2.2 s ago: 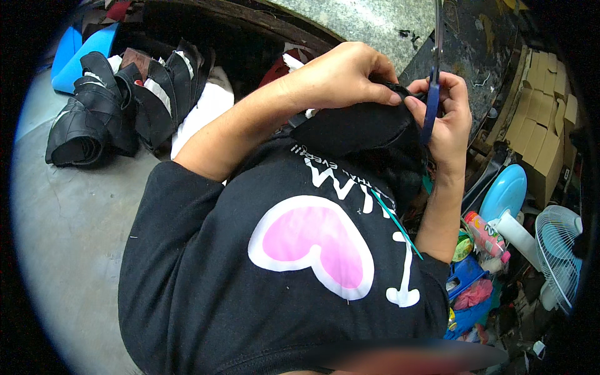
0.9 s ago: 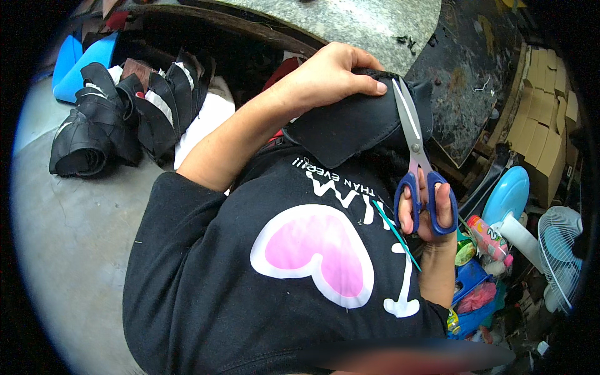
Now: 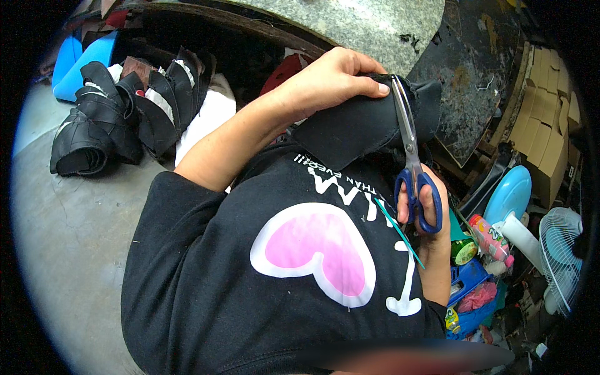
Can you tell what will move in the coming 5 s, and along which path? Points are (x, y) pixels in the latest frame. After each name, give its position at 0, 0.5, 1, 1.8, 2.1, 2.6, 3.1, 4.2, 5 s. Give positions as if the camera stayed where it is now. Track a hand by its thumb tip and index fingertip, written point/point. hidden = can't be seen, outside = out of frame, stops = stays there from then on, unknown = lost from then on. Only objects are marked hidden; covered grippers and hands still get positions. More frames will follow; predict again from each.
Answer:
blue-handled scissors: (412, 157) (430, 150) (467, 113) (473, 114) (470, 121) (473, 121) (444, 156) (428, 162) (431, 170)
black leather shoe upper: (367, 120) (373, 128) (382, 133) (388, 133) (389, 121) (396, 126) (383, 124) (384, 127) (385, 133)
left hand: (384, 93)/(389, 89) (390, 97)/(387, 95) (388, 88)/(384, 80) (413, 97)/(411, 85) (409, 76)/(405, 63) (411, 77)/(406, 73) (399, 73)/(394, 78) (400, 84)/(399, 93) (392, 110)/(401, 80)
right hand: (428, 189)/(405, 184) (434, 183)/(416, 173) (430, 122)/(444, 119) (448, 126)/(448, 107) (451, 126)/(447, 109) (454, 124)/(449, 105) (457, 208)/(427, 185) (453, 192)/(417, 195) (421, 198)/(448, 192)

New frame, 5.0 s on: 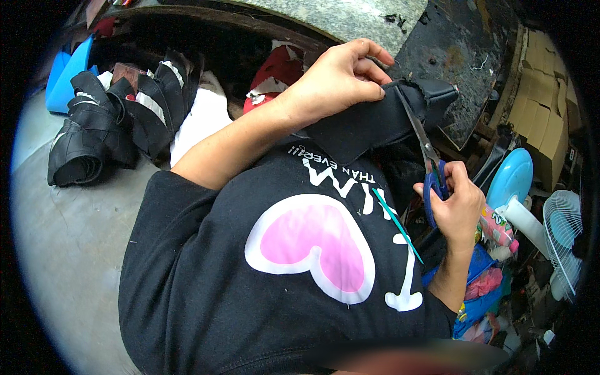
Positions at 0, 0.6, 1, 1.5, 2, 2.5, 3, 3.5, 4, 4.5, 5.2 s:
blue-handled scissors: (428, 155) (430, 152) (482, 75) (471, 61) (475, 64) (475, 66) (479, 67) (481, 70) (482, 71) stops
black leather shoe upper: (377, 118) (381, 116) (382, 106) (390, 92) (406, 97) (410, 103) (410, 102) (397, 94) (396, 95) (386, 91) (388, 92)
left hand: (383, 93)/(390, 62) (382, 88)/(390, 61) (397, 71)/(400, 63) (407, 45)/(401, 40) (415, 72)/(416, 61) (417, 64)/(418, 56) (423, 72)/(425, 64) (413, 54)/(409, 36) (408, 60)/(412, 44) (404, 23)/(399, 10) (403, 44)/(400, 34)
right hand: (420, 184)/(447, 177) (419, 173)/(437, 167) (447, 84)/(455, 77) (445, 70)/(450, 66) (445, 71)/(451, 62) (440, 69)/(452, 69) (448, 71)/(454, 68) (449, 74)/(455, 64) (452, 75)/(458, 67) (455, 74)/(460, 70) (457, 78)/(462, 67)

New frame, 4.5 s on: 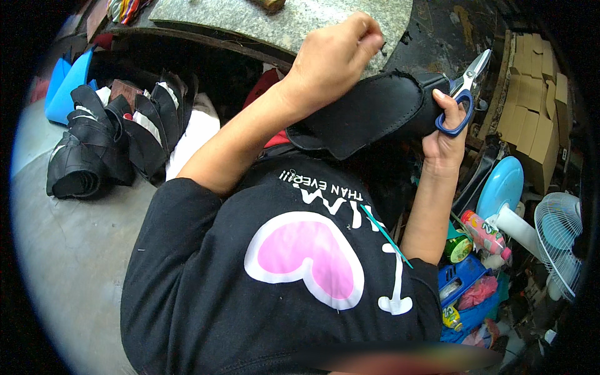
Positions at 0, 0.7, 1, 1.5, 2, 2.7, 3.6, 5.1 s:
blue-handled scissors: (465, 88) (466, 89) (467, 88) (467, 89) (466, 90) (471, 104) (479, 117) (454, 94)
black leather shoe upper: (369, 112) (370, 114) (373, 122) (381, 119) (390, 123) (374, 114) (381, 136) (373, 133)
left hand: (384, 46)/(379, 32) (383, 66)/(381, 56) (384, 84)/(380, 80) (390, 84)/(392, 74) (386, 88)/(383, 86) (391, 68)/(388, 75) (395, 101)/(401, 85) (386, 96)/(395, 86)
right hand: (436, 92)/(442, 86) (438, 95)/(443, 84) (445, 103)/(440, 85) (442, 100)/(442, 87) (434, 96)/(442, 88) (437, 110)/(449, 106) (434, 121)/(451, 114) (427, 105)/(429, 94)

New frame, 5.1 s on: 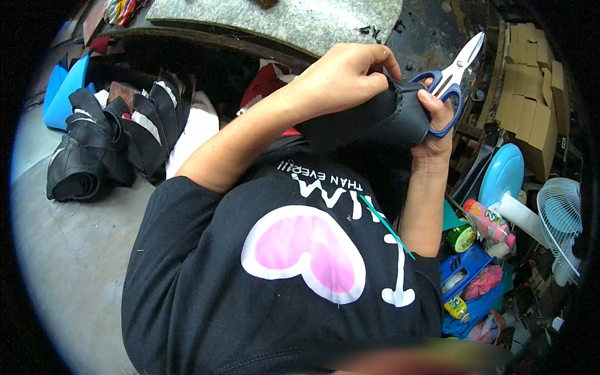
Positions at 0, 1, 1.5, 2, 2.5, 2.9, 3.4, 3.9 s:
blue-handled scissors: (450, 79) (462, 109) (402, 137) (401, 139) (396, 142) (403, 149) (404, 158) (394, 158)
black leather shoe upper: (371, 120) (345, 102) (350, 104) (349, 110) (350, 115) (347, 123) (346, 131) (347, 130)
left hand: (382, 82)/(391, 73) (366, 69)/(357, 54) (367, 62)/(362, 57) (365, 57)/(358, 63) (367, 61)/(365, 72) (361, 70)/(359, 83) (361, 78)/(355, 90) (363, 79)/(361, 94)
right hand: (423, 91)/(425, 80) (451, 136)/(435, 125) (431, 166)/(395, 175) (431, 169)/(387, 172) (404, 178)/(388, 168) (437, 175)/(392, 186) (438, 175)/(397, 194) (415, 189)/(388, 188)

